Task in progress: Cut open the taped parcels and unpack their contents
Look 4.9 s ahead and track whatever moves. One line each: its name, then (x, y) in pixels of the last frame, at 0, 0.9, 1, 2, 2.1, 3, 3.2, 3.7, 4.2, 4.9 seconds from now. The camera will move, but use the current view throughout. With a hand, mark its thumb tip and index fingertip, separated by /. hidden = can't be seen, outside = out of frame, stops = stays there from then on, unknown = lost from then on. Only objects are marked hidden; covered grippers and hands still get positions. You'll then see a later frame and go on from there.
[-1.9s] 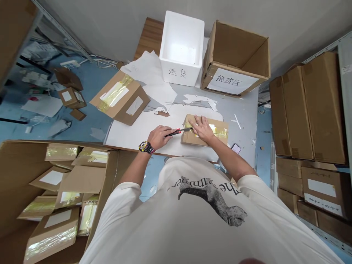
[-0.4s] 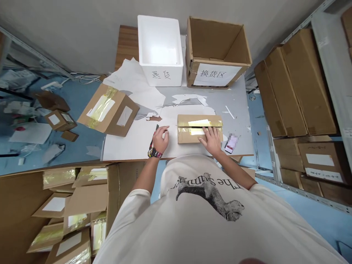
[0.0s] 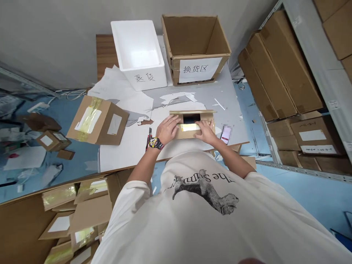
taped cardboard parcel: (191, 125) (195, 125) (195, 125) (188, 120) (189, 116) (187, 112) (187, 114) (187, 122) (186, 141) (186, 141)
blue children's book: hidden (195, 121) (195, 121) (195, 121) (195, 121) (184, 111) (185, 111) (187, 116) (189, 111) (182, 116)
left hand: (178, 126)/(182, 120) (188, 130)/(189, 128) (186, 129)/(184, 130) (175, 140)/(171, 120) (179, 140)/(178, 122) (180, 140)/(180, 130) (180, 140)/(180, 130) (182, 133)/(181, 127) (177, 110)/(177, 108) (163, 111)/(162, 102)
right hand: (195, 134)/(194, 125) (193, 138)/(192, 135) (196, 135)/(196, 131) (197, 133)/(203, 116) (189, 128)/(191, 118) (191, 116)/(191, 118) (185, 116)/(188, 118) (196, 112)/(194, 113) (202, 106)/(200, 106) (201, 136)/(196, 112)

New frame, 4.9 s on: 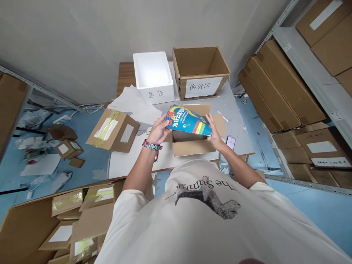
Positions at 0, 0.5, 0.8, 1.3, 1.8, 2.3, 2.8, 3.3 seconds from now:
blue children's book: (188, 121) (179, 114) (183, 123) (184, 109) (183, 99) (177, 107) (174, 108) (156, 74)
left hand: (171, 121)/(170, 114) (158, 112)/(157, 102) (161, 118)/(158, 117) (164, 112)/(161, 108) (157, 103)/(155, 100) (156, 102)/(154, 104) (172, 123)/(171, 117) (151, 97)/(145, 90)
right hand: (205, 142)/(200, 121) (204, 116)/(202, 108) (211, 116)/(211, 115) (208, 114)/(208, 114) (214, 111)/(215, 111) (205, 116)/(206, 118) (187, 109)/(190, 112) (176, 87)/(176, 84)

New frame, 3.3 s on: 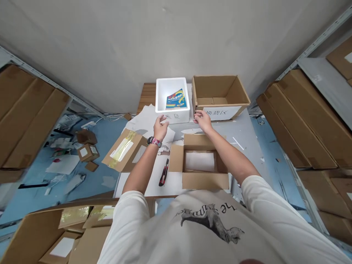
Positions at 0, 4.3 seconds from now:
taped cardboard parcel: (200, 163) outside
left hand: (169, 121)/(164, 114) (308, 258)/(300, 235)
right hand: (194, 114)/(194, 110) outside

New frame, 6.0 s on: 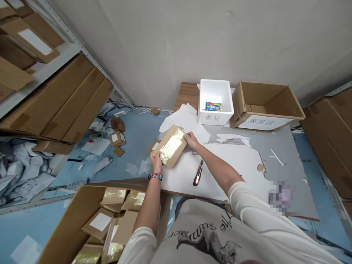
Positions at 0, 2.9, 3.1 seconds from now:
taped cardboard parcel: (171, 147) (255, 175) (250, 173)
right hand: (183, 135)/(185, 134) (264, 177)/(260, 166) (262, 183)/(257, 170)

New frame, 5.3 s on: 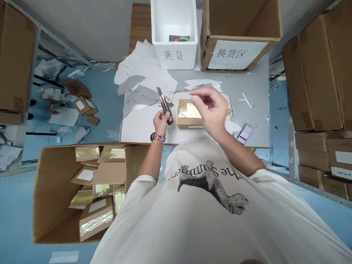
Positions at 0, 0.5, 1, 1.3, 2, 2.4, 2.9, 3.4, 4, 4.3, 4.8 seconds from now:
red and black utility knife: (166, 107) (221, 100) (210, 109) (187, 105) (150, 116) (149, 113) (146, 111) (165, 110) (164, 110) (153, 110) (168, 105)
taped cardboard parcel: (191, 114) (196, 113) (188, 112) (184, 114) (183, 117) (182, 116) (183, 116) (183, 115) stops
left hand: (171, 110)/(168, 112) (178, 114)/(175, 105) (177, 113)/(172, 102) (173, 112)/(168, 104) (173, 115)/(172, 108) (173, 115)/(171, 108) (172, 115)/(171, 112) stops
right hand: (191, 95)/(188, 97) (221, 101)/(220, 104) (213, 112)/(214, 114) (203, 108)/(201, 103) (185, 110)/(184, 109) (185, 110)/(184, 109) (183, 109)/(184, 109) (190, 112)/(190, 111) (190, 110)/(190, 108) (183, 111)/(183, 110) (190, 112)/(190, 111)

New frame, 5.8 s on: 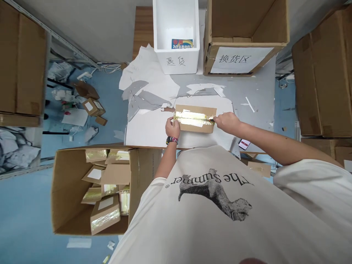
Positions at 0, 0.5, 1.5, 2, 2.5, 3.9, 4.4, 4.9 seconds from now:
red and black utility knife: (212, 118) (222, 123) (231, 124) (228, 130) (228, 130) (234, 107) (221, 109) (219, 108)
left hand: (175, 121)/(174, 118) (175, 121)/(174, 118) (178, 120)/(176, 115) (201, 118)/(201, 105) (202, 114)/(202, 105) (202, 117)/(203, 108) (208, 132)/(208, 121) (205, 134)/(207, 121)
right hand: (219, 122)/(216, 123) (231, 125)/(228, 125) (234, 130)/(231, 120) (228, 134)/(226, 125) (230, 134)/(227, 126) (235, 109)/(233, 103) (216, 116)/(219, 107) (215, 116)/(218, 105)

